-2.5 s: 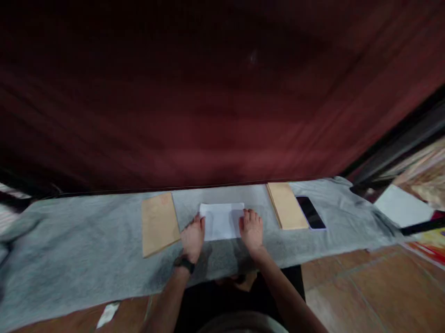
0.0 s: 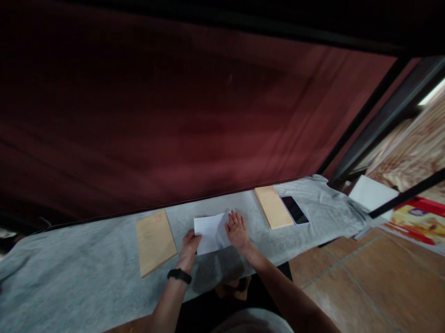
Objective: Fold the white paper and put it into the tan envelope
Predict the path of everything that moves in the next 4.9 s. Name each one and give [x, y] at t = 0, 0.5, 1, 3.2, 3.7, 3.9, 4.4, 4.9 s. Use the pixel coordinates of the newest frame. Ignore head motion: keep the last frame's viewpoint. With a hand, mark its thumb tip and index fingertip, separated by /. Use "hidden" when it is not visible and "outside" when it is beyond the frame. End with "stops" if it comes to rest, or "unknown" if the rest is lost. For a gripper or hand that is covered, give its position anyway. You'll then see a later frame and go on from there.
white folded paper: [213, 232] [218, 236] [217, 227] [223, 228] stops
right hand: [226, 226]/[228, 216] [235, 234]/[236, 222] [231, 255]/[219, 240] [245, 232]/[245, 235] [246, 235]/[245, 230] [229, 233]/[225, 226] [221, 224]/[219, 214] [231, 253]/[226, 240]

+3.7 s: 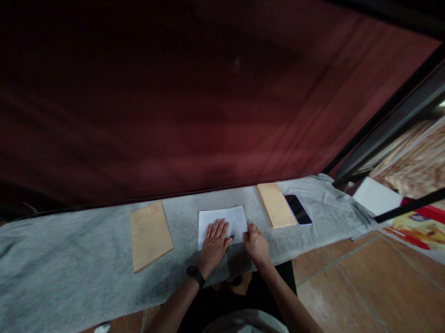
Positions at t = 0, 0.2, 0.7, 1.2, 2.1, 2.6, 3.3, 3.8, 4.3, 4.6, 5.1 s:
white folded paper: [223, 226] [223, 227] [223, 227] [223, 227] [223, 227] [222, 228] [218, 216] [217, 240] stops
left hand: [231, 239]/[230, 225] [229, 239]/[229, 226] [228, 258]/[230, 241] [223, 249]/[228, 239] [223, 237]/[227, 226] [219, 261]/[222, 245] [202, 258]/[200, 241] [225, 244]/[230, 233] [195, 260]/[209, 249] [199, 266]/[206, 261] [199, 252]/[200, 251]
right hand: [246, 232]/[246, 227] [229, 230]/[224, 222] [220, 220]/[219, 209] [230, 251]/[225, 237] [233, 250]/[225, 242] [244, 228]/[245, 219] [241, 226]/[233, 222] [231, 270]/[223, 261] [232, 268]/[222, 261] [227, 268]/[219, 262] [234, 246]/[231, 249]

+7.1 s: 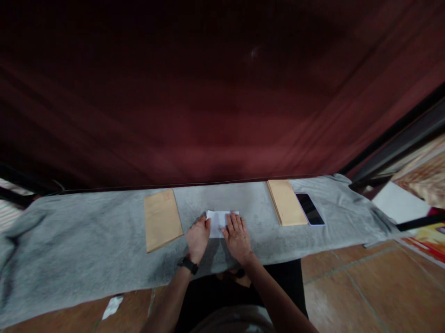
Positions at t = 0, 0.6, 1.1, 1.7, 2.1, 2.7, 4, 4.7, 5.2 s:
white folded paper: [222, 224] [223, 223] [223, 223] [223, 223] [229, 216] [227, 226] [228, 231] stops
left hand: [208, 221]/[205, 224] [226, 233]/[225, 219] [226, 233]/[222, 218] [229, 235]/[223, 219] unknown
right hand: [224, 230]/[227, 216] [228, 230]/[227, 216] [240, 224]/[243, 213] [238, 222]/[236, 222] [243, 221]/[240, 216] [242, 223]/[240, 217] [238, 235]/[239, 222] [234, 236]/[235, 222] [228, 255]/[226, 238]

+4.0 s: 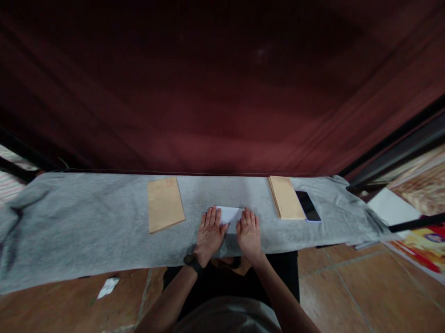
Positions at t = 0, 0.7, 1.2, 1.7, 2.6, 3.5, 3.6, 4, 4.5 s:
white folded paper: [229, 219] [227, 220] [227, 220] [227, 220] [227, 220] [233, 215] [233, 213] [229, 200] [225, 200]
left hand: [225, 225]/[219, 210] [228, 243]/[230, 227] [229, 254]/[230, 234] [219, 255]/[217, 233] [221, 230]/[219, 215] [221, 211]/[218, 213] [222, 211]/[219, 211] [218, 203]/[216, 198] [215, 203]/[214, 195]
right hand: [239, 224]/[240, 212] [234, 224]/[236, 211] [228, 241]/[227, 225] [239, 246]/[239, 228] [240, 241]/[240, 227] [250, 210]/[248, 215] [250, 205]/[248, 211] [245, 195]/[244, 190] [229, 210]/[229, 200]

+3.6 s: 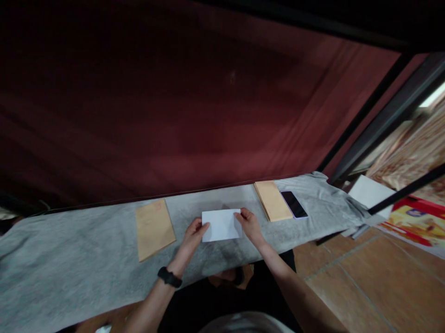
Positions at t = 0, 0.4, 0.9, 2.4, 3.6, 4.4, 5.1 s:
white folded paper: [222, 225] [219, 213] stops
left hand: [209, 224]/[208, 225] [207, 217]/[205, 213] [204, 218]/[203, 211] [208, 216]/[203, 206] [212, 235]/[211, 220] [210, 215]/[207, 206] [222, 234]/[222, 220]
right hand: [236, 214]/[237, 220] [232, 205]/[231, 201] [220, 222]/[219, 213] [226, 214]/[227, 204] [220, 229]/[218, 217] [223, 229]/[222, 217] [220, 220]/[217, 214]

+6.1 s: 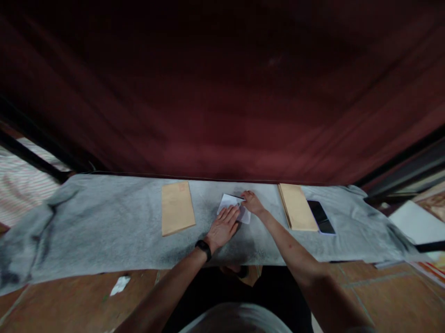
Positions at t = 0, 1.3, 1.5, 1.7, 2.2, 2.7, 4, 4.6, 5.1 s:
white folded paper: [234, 209] [238, 234] stops
left hand: [237, 224]/[240, 211] [227, 248]/[233, 233] [228, 249]/[233, 234] [235, 248]/[235, 232] [239, 247]/[232, 228] [250, 250]/[253, 236] [247, 236]/[252, 223] [228, 236]/[227, 221] [228, 237]/[227, 221]
right hand: [243, 202]/[239, 199] [255, 229]/[251, 219] [256, 229]/[251, 219] [245, 241]/[242, 229] [247, 246]/[248, 230] [252, 249]/[252, 233] [256, 257]/[252, 242] [257, 231]/[252, 225] [254, 226]/[254, 228]

